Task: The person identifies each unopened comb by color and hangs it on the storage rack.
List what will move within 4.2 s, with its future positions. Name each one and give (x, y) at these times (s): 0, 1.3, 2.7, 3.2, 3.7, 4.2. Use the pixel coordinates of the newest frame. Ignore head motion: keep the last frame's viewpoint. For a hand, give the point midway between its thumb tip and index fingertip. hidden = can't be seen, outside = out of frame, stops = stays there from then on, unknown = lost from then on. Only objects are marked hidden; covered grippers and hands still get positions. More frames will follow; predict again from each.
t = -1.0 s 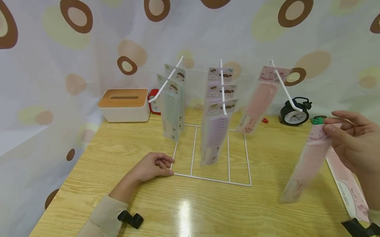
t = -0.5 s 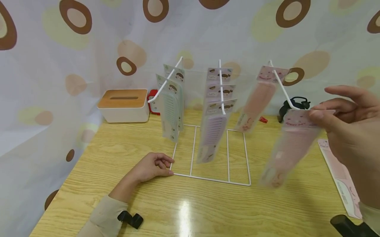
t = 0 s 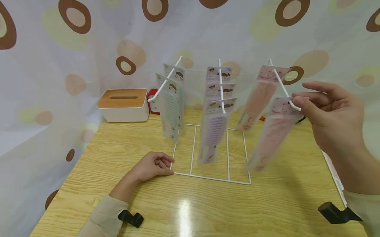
pink comb in clear packaging: (273, 133) (263, 110) stops
pink comb in clear packaging: (337, 179) (337, 179) (338, 177) (326, 176) (310, 166) (294, 165)
right hand: (300, 94) (296, 105) (317, 140) (309, 135) (306, 128) (303, 119)

